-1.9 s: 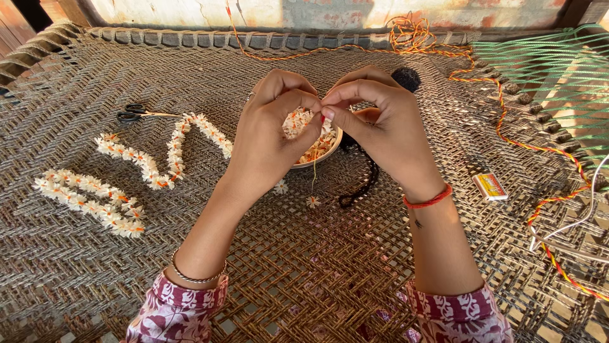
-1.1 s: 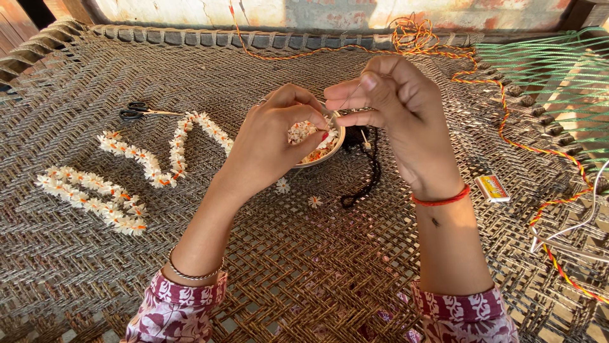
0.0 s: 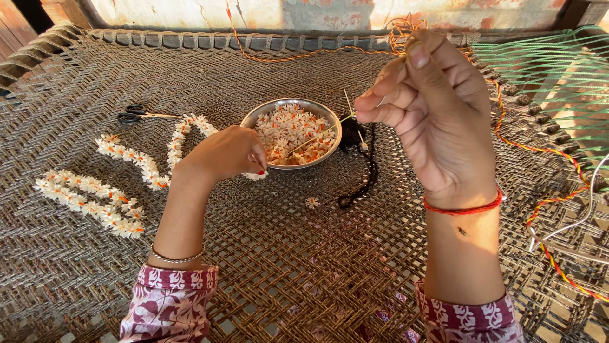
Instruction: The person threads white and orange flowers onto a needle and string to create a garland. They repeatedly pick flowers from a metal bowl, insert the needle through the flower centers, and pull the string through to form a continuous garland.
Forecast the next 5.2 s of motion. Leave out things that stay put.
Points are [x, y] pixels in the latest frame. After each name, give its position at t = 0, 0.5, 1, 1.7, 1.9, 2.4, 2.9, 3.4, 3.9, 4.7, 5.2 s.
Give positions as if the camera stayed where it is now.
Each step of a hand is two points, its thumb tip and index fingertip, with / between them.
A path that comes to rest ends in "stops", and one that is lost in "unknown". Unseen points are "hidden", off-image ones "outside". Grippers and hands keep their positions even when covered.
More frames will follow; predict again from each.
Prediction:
sewing needle with yellow thread: [396, 72] [394, 78] [386, 82] [353, 86] [331, 106] [325, 100] [311, 108] [308, 109] [309, 109] [312, 112] [327, 101]
white flower with orange stem: [312, 202] [312, 202] [314, 201] [312, 93] [323, 107] [291, 89] [296, 83] [300, 83] [301, 83] [303, 86] [320, 102]
left hand: [260, 173]/[263, 169] [267, 168]/[263, 162] [315, 197]/[318, 193] [299, 97]/[304, 87] [314, 114]/[322, 102] [285, 101]/[295, 70] [287, 93]/[296, 76] [291, 94]/[301, 77] [293, 94]/[302, 78] [298, 97]/[301, 69] [319, 113]/[309, 64]
right hand: [429, 48]/[410, 68] [420, 50]/[405, 64] [400, 61]/[403, 40] [350, 93]/[353, 88] [341, 101]/[334, 91] [341, 98]/[344, 68] [315, 122]/[312, 112] [312, 124]/[309, 113] [313, 123]/[310, 115] [315, 127]/[325, 107] [331, 97]/[333, 83]

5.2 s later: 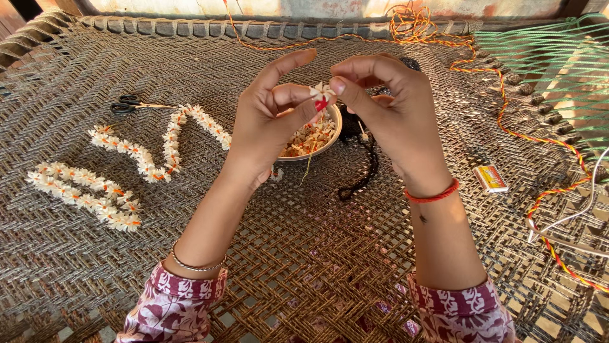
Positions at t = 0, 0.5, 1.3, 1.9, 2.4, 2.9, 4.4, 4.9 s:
sewing needle with yellow thread: [328, 91] [373, 61] [396, 57] [401, 57] [388, 75] [313, 105] [325, 163] [331, 142]
long white and orange flower garland: [171, 141] [171, 141] [171, 141] [171, 141] [154, 147] [168, 126] [167, 137] [167, 137]
white flower with orange stem: [321, 92] [320, 121] [263, 168] [261, 160] hidden hidden hidden hidden
left hand: [320, 104]/[310, 52] [312, 129]/[324, 108] [258, 175]/[276, 168] [217, 142]/[209, 158] [235, 128]/[242, 139] [183, 103]/[191, 101] [278, 140]/[277, 127] [277, 115]/[277, 116]
right hand: [333, 86]/[334, 72] [391, 50]/[380, 53] [421, 42]/[409, 53] [417, 48]/[406, 62] [399, 76]/[385, 86] [324, 102]/[310, 106] [330, 161]/[329, 165] [341, 141]/[333, 140]

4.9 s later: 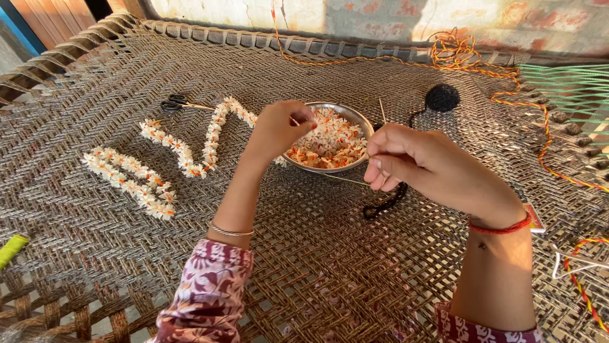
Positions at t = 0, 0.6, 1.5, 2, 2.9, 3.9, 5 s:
sewing needle with yellow thread: [369, 157] [366, 117] [368, 118] [368, 118] [370, 116] [382, 103] [381, 108]
white flower with orange stem: [310, 124] [351, 96] [367, 102] [367, 101] [369, 100] [381, 92] [383, 94]
white flower with orange stem: hidden hidden hidden hidden hidden [360, 100] [369, 115]
left hand: [314, 125]/[314, 126] [345, 102]/[353, 85] [362, 108]/[368, 80] [364, 110]/[369, 80] [365, 111]/[370, 79] [351, 97]/[355, 81] [366, 117]/[372, 99]
right hand: [380, 158]/[371, 156] [372, 128]/[365, 109] [373, 125]/[389, 105] [374, 123]/[389, 104] [376, 123]/[389, 103] [384, 108]/[402, 90] [383, 112]/[396, 87]

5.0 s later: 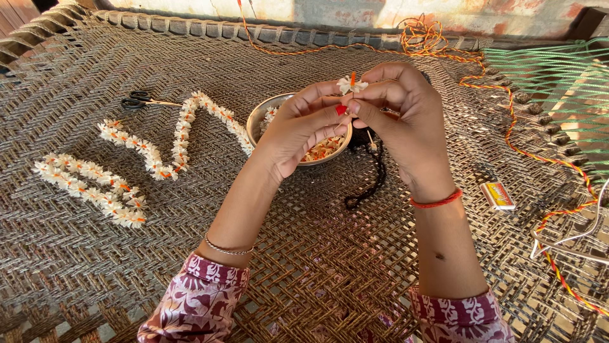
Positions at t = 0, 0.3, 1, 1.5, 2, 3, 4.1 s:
sewing needle with yellow thread: [352, 98] [353, 98] [343, 113] [343, 112] [343, 110] [341, 107] [361, 97]
white flower with orange stem: [353, 84] [357, 83] [341, 106] [342, 106] [342, 105] [340, 101] [359, 114]
white flower with orange stem: [341, 106] [343, 107] [333, 79] [338, 82] [341, 84] [335, 81] [356, 108]
left hand: [338, 108]/[343, 89] [338, 110]/[349, 91] [320, 87]/[331, 72] [324, 89]/[334, 75] [329, 90]/[339, 77] [332, 92]/[335, 65] [353, 117]/[357, 75]
right hand: [355, 102]/[366, 76] [357, 101]/[365, 77] [346, 120]/[342, 100] [347, 119]/[344, 99] [346, 116]/[344, 98] [347, 120]/[361, 80] [366, 96]/[368, 91]

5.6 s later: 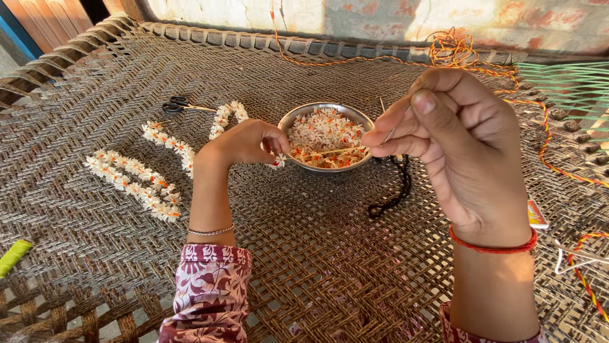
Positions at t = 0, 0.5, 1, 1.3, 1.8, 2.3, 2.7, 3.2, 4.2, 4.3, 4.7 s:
sewing needle with yellow thread: [403, 116] [402, 124] [395, 129] [394, 129] [393, 125] [383, 119] [385, 119] [385, 118] [370, 128] [369, 126] [378, 114]
white flower with orange stem: [280, 160] [294, 173] hidden hidden hidden hidden hidden hidden hidden hidden hidden
white flower with orange stem: [277, 158] [290, 170] hidden hidden hidden hidden hidden hidden hidden hidden hidden
white flower with orange stem: hidden hidden hidden hidden [319, 125] [367, 107] [370, 110] [370, 109] [369, 110] [371, 112] [375, 119]
left hand: [275, 165]/[287, 153] [293, 140]/[299, 139] [297, 145]/[306, 145] [296, 146]/[307, 145] [316, 130]/[318, 120] [354, 110]/[360, 93] [361, 112]/[365, 94] [362, 113]/[366, 94] [359, 111]/[362, 107] [366, 110]/[368, 109] [374, 118]/[376, 120]
right hand: [430, 94]/[414, 95] [417, 124]/[403, 120] [397, 136]/[389, 125] [398, 137]/[390, 122] [401, 131]/[394, 115] [390, 126]/[399, 80] [393, 122]/[408, 71] [394, 121]/[406, 71] [371, 136]/[382, 90] [371, 136]/[380, 94] [386, 114]/[388, 103]

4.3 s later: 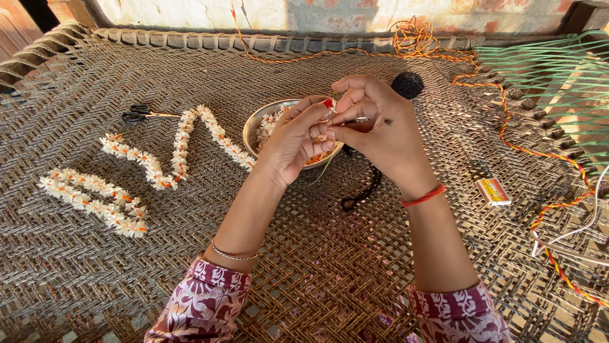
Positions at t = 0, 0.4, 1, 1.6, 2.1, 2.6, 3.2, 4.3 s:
sewing needle with yellow thread: [328, 120] [337, 107] [344, 116] [365, 91] [366, 85] [375, 88] [374, 90] [387, 84]
white flower with orange stem: [331, 106] [336, 112] [346, 125] [331, 138] [295, 170] [275, 179] [273, 182] hidden
left hand: [325, 103]/[328, 103] [334, 111]/[338, 113] [341, 123]/[342, 117] [323, 141]/[325, 136] [296, 168]/[298, 163] [274, 178]/[277, 175] [274, 183]/[279, 178] [358, 139]/[367, 115]
right hand: [331, 130]/[336, 87] [344, 107]/[346, 95] [347, 116]/[348, 111] [384, 75]/[375, 80] [368, 87]/[370, 47] [385, 71]/[399, 63] [381, 78]/[399, 62] [395, 72]/[418, 53]

